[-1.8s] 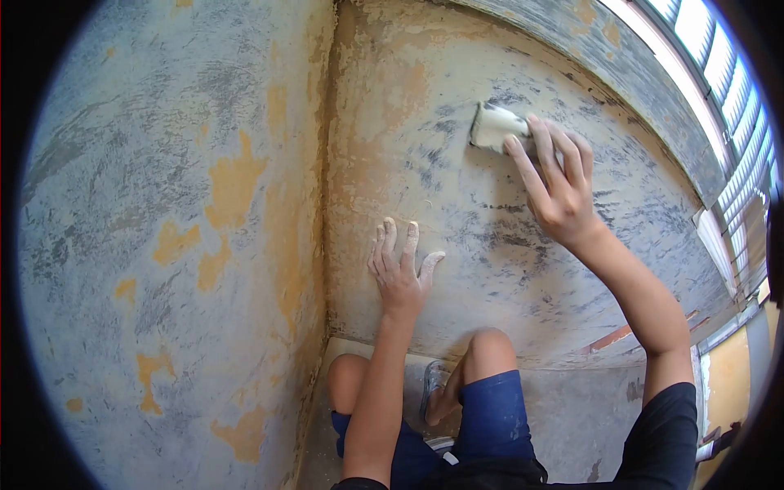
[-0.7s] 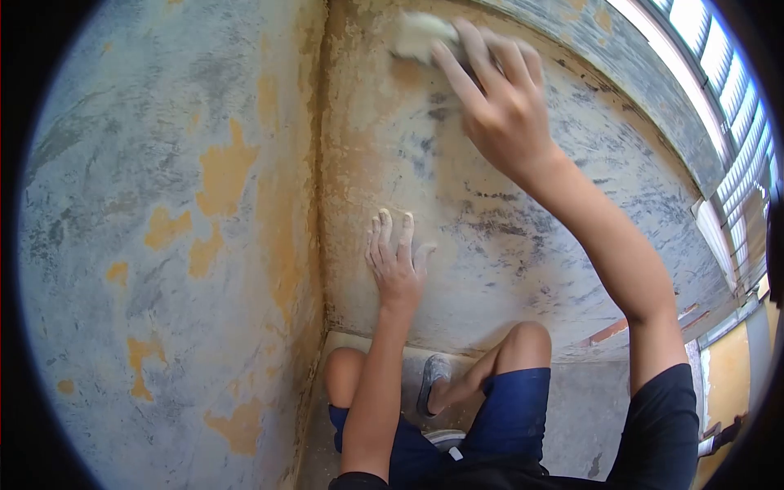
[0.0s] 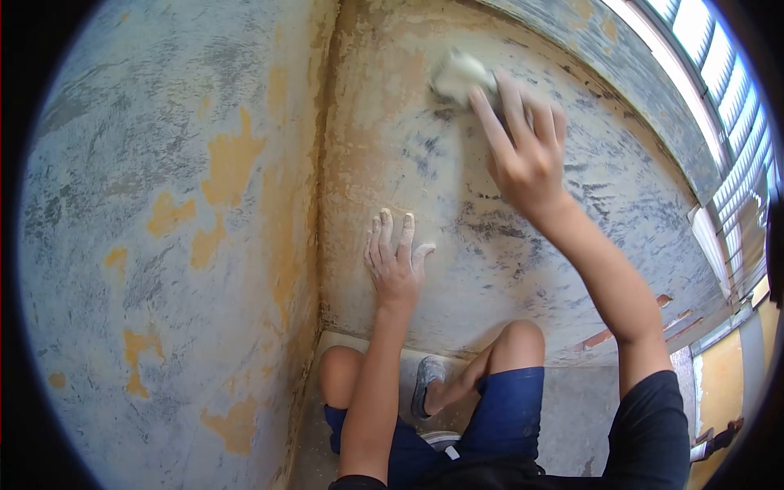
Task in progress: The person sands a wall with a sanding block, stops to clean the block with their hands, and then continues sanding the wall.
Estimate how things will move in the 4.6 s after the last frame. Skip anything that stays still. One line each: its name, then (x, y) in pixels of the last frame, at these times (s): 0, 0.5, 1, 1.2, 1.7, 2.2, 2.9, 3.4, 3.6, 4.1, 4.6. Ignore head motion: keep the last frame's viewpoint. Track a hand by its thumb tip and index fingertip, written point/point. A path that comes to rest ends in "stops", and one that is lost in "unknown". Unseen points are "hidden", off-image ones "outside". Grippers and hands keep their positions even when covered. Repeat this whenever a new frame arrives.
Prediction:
sanding block wrapped in dusty sandpaper: (473, 82) (470, 86) (475, 84) (489, 115) (474, 161) (401, 284) (372, 279) (365, 276) (374, 274) stops
left hand: (429, 246)/(407, 215) (428, 246)/(407, 215) (428, 247)/(406, 216) (429, 247)/(407, 216) (423, 249)/(406, 224) (364, 258)/(383, 254) (360, 271)/(358, 261) (341, 272)/(347, 266) (348, 271)/(358, 266) (360, 267)/(361, 260) (374, 271)/(356, 259)
right hand: (492, 121)/(478, 88) (487, 123)/(479, 91) (490, 124)/(483, 91) (505, 147)/(498, 114) (485, 199)/(480, 168) (411, 276)/(392, 266) (395, 278)/(391, 276) (392, 287)/(396, 271) (399, 295)/(407, 272) (399, 298)/(411, 274) (406, 279)/(410, 274)

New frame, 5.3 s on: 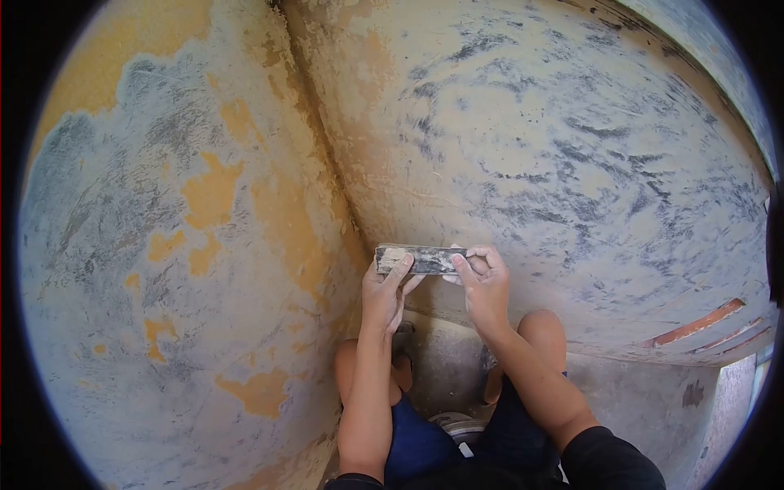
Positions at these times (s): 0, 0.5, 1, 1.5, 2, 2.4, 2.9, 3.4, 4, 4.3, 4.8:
sanding block wrapped in dusty sandpaper: (420, 260) (419, 262) (423, 270) (433, 288) (442, 281) (436, 274) (447, 283) (442, 282) (365, 53) stops
left hand: (403, 256)/(405, 250) (394, 260)/(398, 252) (391, 257)/(400, 262) (425, 287)/(426, 282) (431, 289)/(429, 281) (427, 287)/(423, 274) (436, 292)/(435, 281) (439, 284)/(433, 271) (383, 81)/(361, 25) (384, 77)/(370, 30) (392, 60)/(368, 44)
right hand: (456, 256)/(462, 252) (454, 264)/(464, 262) (456, 263)/(460, 261) (455, 265)/(458, 257) (445, 271)/(449, 255) (445, 280)/(444, 257) (455, 272)/(450, 261) (453, 262)/(446, 249) (439, 271)/(436, 254) (447, 273)/(442, 259) (429, 277)/(426, 262)

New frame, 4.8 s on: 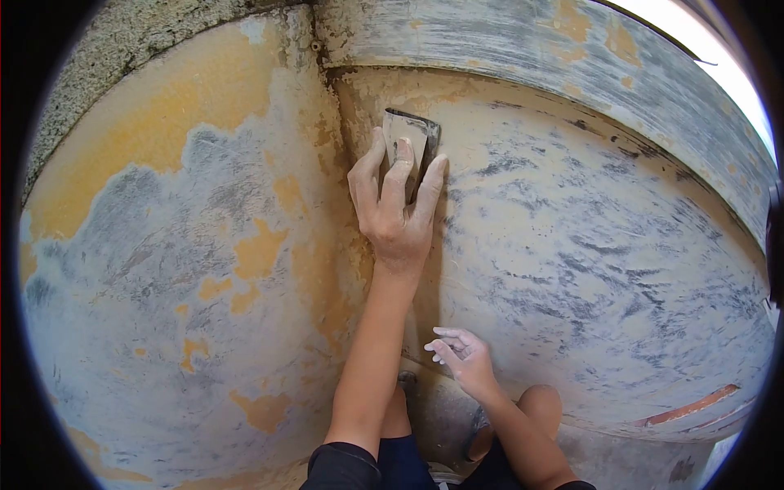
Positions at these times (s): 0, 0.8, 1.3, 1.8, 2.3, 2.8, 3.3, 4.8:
sanding block wrapped in dusty sandpaper: (408, 149) (404, 153) (405, 154) (412, 179) (416, 173) (403, 136) (399, 116) (411, 149)
left hand: (428, 162)/(408, 145) (423, 156)/(411, 146) (423, 150)/(409, 141) (425, 178)/(417, 168) (425, 171)/(419, 161) (419, 142)/(413, 135) (419, 124)/(413, 118) (424, 144)/(419, 140)
right hand: (434, 344)/(435, 330) (436, 344)/(443, 326) (437, 345)/(444, 327) (446, 337)/(456, 319) (532, 325)/(551, 309) (544, 317)/(566, 301) unknown

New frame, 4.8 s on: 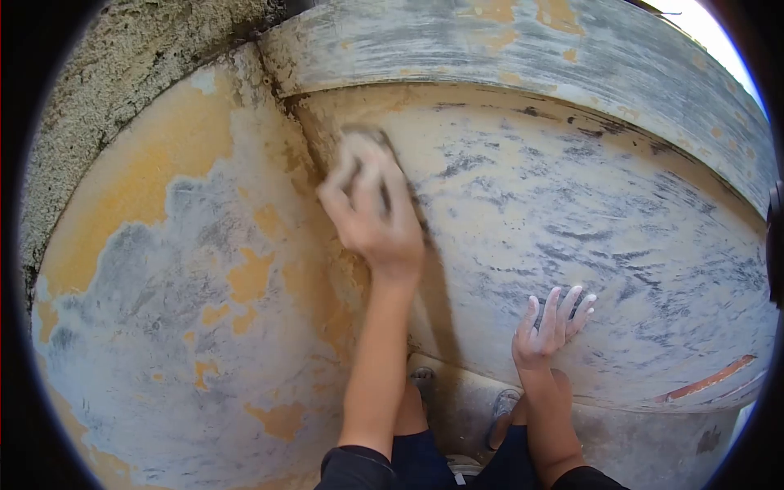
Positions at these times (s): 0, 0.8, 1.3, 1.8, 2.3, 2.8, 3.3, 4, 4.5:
sanding block wrapped in dusty sandpaper: (370, 163) (358, 146) (388, 178) (383, 169) (360, 142) (375, 164) (386, 204) (365, 174) (381, 197)
left hand: (382, 155)/(376, 153) (379, 142)/(374, 144) (400, 169)/(393, 167) (395, 159)/(388, 159) (385, 144)/(376, 142) (385, 158)/(378, 155) (390, 194)/(389, 191) (376, 169)/(369, 165) (388, 187)/(380, 180)

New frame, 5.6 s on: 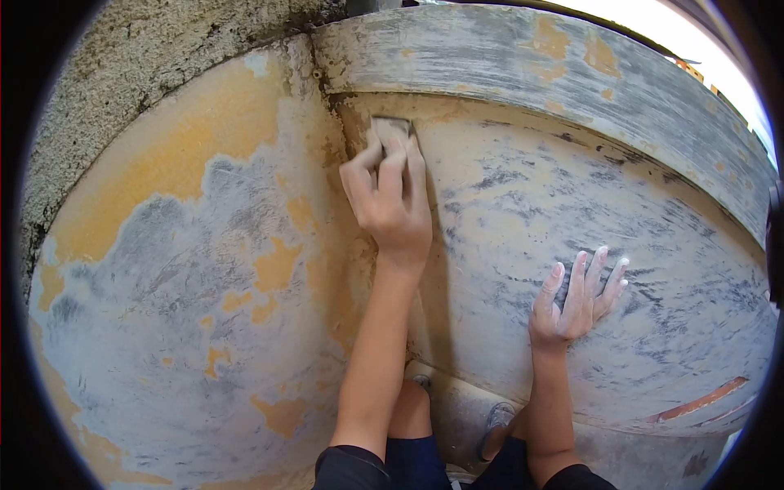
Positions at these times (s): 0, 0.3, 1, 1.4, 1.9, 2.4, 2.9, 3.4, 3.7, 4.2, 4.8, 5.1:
sanding block wrapped in dusty sandpaper: (392, 151) (415, 191) (413, 192) (401, 173) (418, 207) (442, 240) (453, 228) (447, 185) (457, 206) (422, 191) (388, 159) (410, 199)
left hand: (412, 156)/(404, 152) (427, 187)/(420, 186) (423, 187)/(416, 184) (416, 176)/(407, 174) (424, 197)/(417, 190) (449, 234)/(442, 226) (464, 222)/(460, 216) (459, 190)/(453, 184) (468, 201)/(460, 198) (437, 188)/(429, 182) (407, 167)/(396, 160) (423, 201)/(417, 198)

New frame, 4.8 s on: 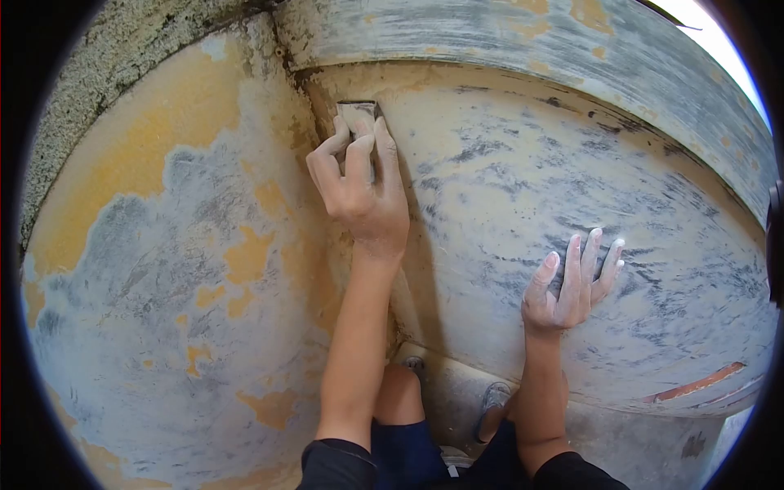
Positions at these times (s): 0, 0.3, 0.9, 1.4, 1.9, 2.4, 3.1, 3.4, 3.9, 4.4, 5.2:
sanding block wrapped in dusty sandpaper: (359, 135) (385, 176) (351, 120) (370, 151) (386, 169) (391, 194) (367, 147) (398, 201) (394, 194) stops
left hand: (379, 142)/(368, 135) (399, 178)/(392, 175) (376, 129)/(368, 119) (387, 153)/(378, 148) (399, 165)/(394, 158) (400, 185)/(394, 183) (383, 145)/(376, 139) (410, 193)/(404, 192) (406, 187)/(400, 182) stops

